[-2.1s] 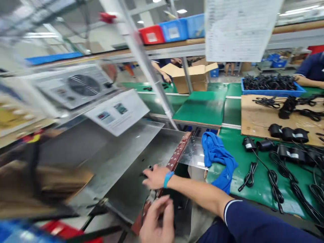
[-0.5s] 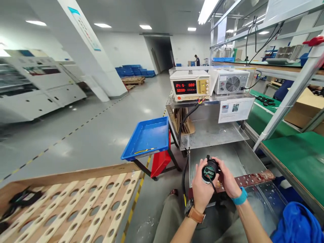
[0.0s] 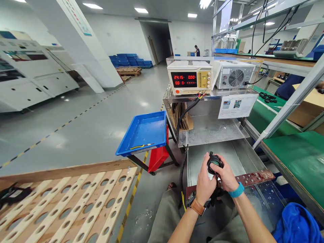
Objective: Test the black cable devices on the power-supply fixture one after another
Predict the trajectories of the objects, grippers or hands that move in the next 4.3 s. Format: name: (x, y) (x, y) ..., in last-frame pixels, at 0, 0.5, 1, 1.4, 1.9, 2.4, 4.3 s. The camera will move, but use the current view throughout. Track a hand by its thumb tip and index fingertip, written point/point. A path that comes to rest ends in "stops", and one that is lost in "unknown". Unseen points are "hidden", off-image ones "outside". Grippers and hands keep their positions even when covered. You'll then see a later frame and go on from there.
black cylindrical pump with cable: (215, 165) (216, 153) (213, 163) (213, 164) (213, 164) (213, 163) (217, 156)
left hand: (212, 173)/(208, 157) (234, 205)/(235, 203) (211, 167)/(209, 169) (212, 168)/(210, 173) (212, 171)/(211, 177) (212, 171)/(211, 177) (219, 162)/(215, 153)
right hand: (212, 164)/(214, 156) (213, 151)/(214, 151) (211, 163)/(211, 160) stops

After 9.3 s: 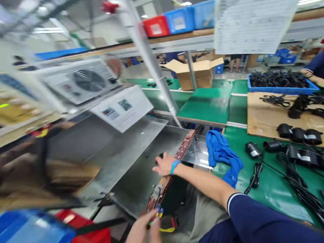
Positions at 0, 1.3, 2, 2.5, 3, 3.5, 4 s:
black cylindrical pump with cable: (253, 151) (143, 181) (141, 177) (141, 161) (146, 166) (152, 169) (153, 168)
black pump head cover with nozzle: (159, 159) hidden (125, 176) (126, 169) hidden hidden hidden
left hand: (164, 210)/(163, 201) (148, 177)/(127, 178) (139, 184)/(125, 177) (172, 178)/(177, 174) (137, 180)/(138, 178) (140, 178)/(137, 181) (146, 177)/(143, 180)

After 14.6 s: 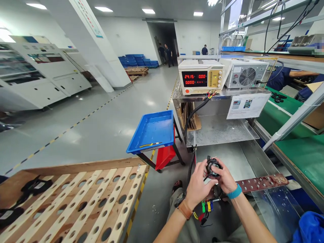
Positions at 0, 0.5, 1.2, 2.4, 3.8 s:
black cylindrical pump with cable: (214, 169) (220, 154) (222, 162) stops
black pump head cover with nozzle: (210, 163) (216, 153) hidden hidden hidden
left hand: (213, 179)/(209, 161) (208, 197)/(210, 196) (222, 169)/(221, 175) (223, 173)/(219, 180) (223, 173)/(219, 180)
right hand: (212, 166)/(213, 159) (218, 152)/(219, 150) (217, 161)/(219, 159) stops

